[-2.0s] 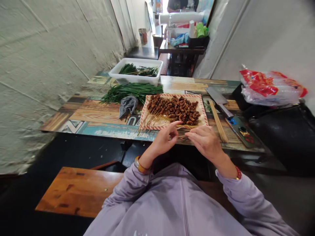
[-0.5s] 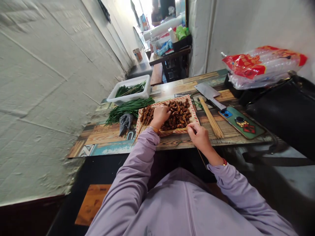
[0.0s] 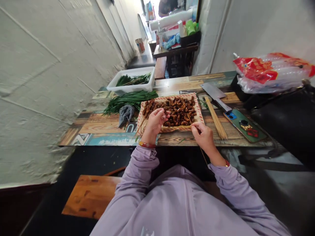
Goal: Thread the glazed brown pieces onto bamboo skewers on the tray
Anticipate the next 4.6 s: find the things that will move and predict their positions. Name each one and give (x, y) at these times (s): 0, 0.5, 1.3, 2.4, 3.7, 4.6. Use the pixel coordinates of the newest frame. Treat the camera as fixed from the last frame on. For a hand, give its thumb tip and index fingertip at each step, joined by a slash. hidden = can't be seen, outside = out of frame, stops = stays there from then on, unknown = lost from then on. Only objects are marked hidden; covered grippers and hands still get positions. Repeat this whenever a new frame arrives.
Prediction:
bamboo skewer: (198, 142) (188, 131) (184, 125) (180, 124) stops
glazed brown piece: (165, 114) (168, 111) (172, 107) (166, 106) (168, 107) (169, 107)
left hand: (166, 109)/(165, 109) (168, 109)/(167, 108) (170, 108)/(171, 106) (166, 105)/(165, 105) stops
right hand: (193, 126)/(191, 127) (184, 121)/(181, 120) (180, 120)/(176, 116) (177, 122)/(172, 117) stops

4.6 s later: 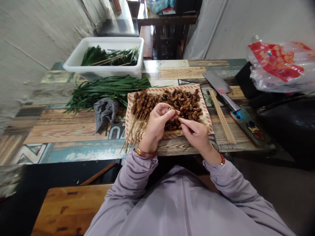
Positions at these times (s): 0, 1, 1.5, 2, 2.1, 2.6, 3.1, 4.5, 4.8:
left hand: (176, 111)/(170, 108) (175, 109)/(174, 106) (173, 109)/(171, 106) (173, 109)/(172, 105) (174, 110)/(172, 106) (170, 109)/(172, 106) stops

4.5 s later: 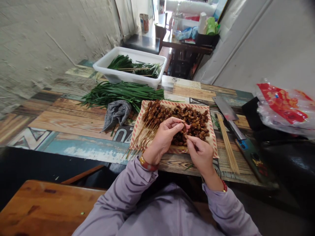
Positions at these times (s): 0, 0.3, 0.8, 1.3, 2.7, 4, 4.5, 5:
bamboo skewer: (192, 147) (192, 147) (191, 145) (190, 145) (201, 142) (203, 149) (199, 147) (197, 145)
glazed brown piece: (185, 125) (184, 125) (184, 125) (183, 127) (199, 128) (198, 131) (193, 131) (191, 130)
left hand: (184, 125)/(183, 124) (184, 125)/(182, 124) (183, 125)/(182, 123) (182, 124)/(180, 123) (178, 122)/(178, 121) (169, 129)/(170, 130) (186, 123)/(185, 116) (187, 121)/(187, 116)
right hand: (188, 141)/(183, 137) (187, 140)/(182, 137) (187, 140)/(182, 136) (185, 139)/(182, 137) (201, 139)/(197, 136) (202, 139)/(196, 137) (198, 140)/(193, 138) (194, 139)/(189, 138)

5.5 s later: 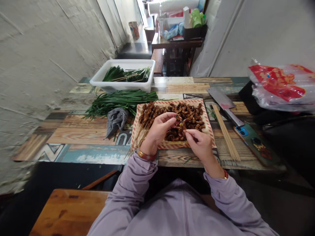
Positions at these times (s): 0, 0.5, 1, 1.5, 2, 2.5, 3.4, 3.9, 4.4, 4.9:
glazed brown piece: (183, 127) (182, 127) (189, 124) (188, 125) (188, 125) (184, 125) (180, 128) stops
glazed brown piece: (177, 117) (179, 120) (188, 120) (187, 121) (187, 121) (182, 121) (178, 125) (180, 123) stops
glazed brown piece: hidden hidden hidden hidden (174, 120) (175, 110) (169, 108) (172, 110) (174, 111) (174, 112)
left hand: (177, 120)/(176, 116) (178, 120)/(179, 117) (172, 120)/(173, 119) (183, 143)/(183, 142) (177, 119)/(174, 117) (176, 111)/(174, 107) (169, 109)/(165, 107) (172, 113)/(169, 109) (173, 111)/(173, 108) (175, 115)/(174, 112)
right hand: (187, 134)/(183, 133) (186, 134)/(182, 133) (192, 130)/(188, 129) (193, 131)/(188, 130) (192, 132)/(188, 130) (188, 133)/(184, 132) (184, 134)/(180, 133) stops

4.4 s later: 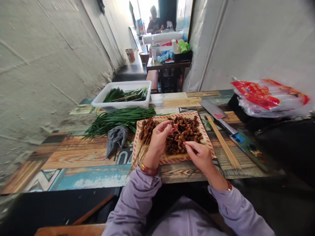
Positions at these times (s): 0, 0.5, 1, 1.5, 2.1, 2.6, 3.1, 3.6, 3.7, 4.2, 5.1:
glazed brown piece: (174, 125) (173, 127) (175, 128) (168, 123) (168, 126) (168, 126) (168, 126) (169, 127) (169, 127) (170, 128) (172, 129)
left hand: (173, 126)/(172, 123) (175, 130)/(174, 126) (176, 131)/(175, 128) (168, 125)/(166, 125) (168, 124)/(165, 126) (167, 125)/(165, 126) (168, 125)/(165, 126) (169, 126)/(166, 126) (169, 126)/(166, 126) (170, 128)/(167, 126) (173, 129)/(169, 128)

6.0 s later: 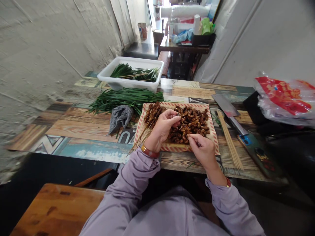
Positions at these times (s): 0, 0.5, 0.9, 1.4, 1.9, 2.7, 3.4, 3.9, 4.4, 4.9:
glazed brown piece: (180, 117) (182, 117) (182, 118) (181, 118) (182, 118) (182, 116) (184, 116) (182, 116) (187, 120) (189, 121)
left hand: (183, 118)/(177, 116) (182, 114)/(186, 115) (182, 115)/(185, 117) (182, 116)/(184, 117) (183, 116)/(185, 118) (178, 110)/(183, 114) (186, 117)/(184, 114) (182, 112)/(181, 112) (190, 121)/(187, 121) (191, 121)/(190, 120)

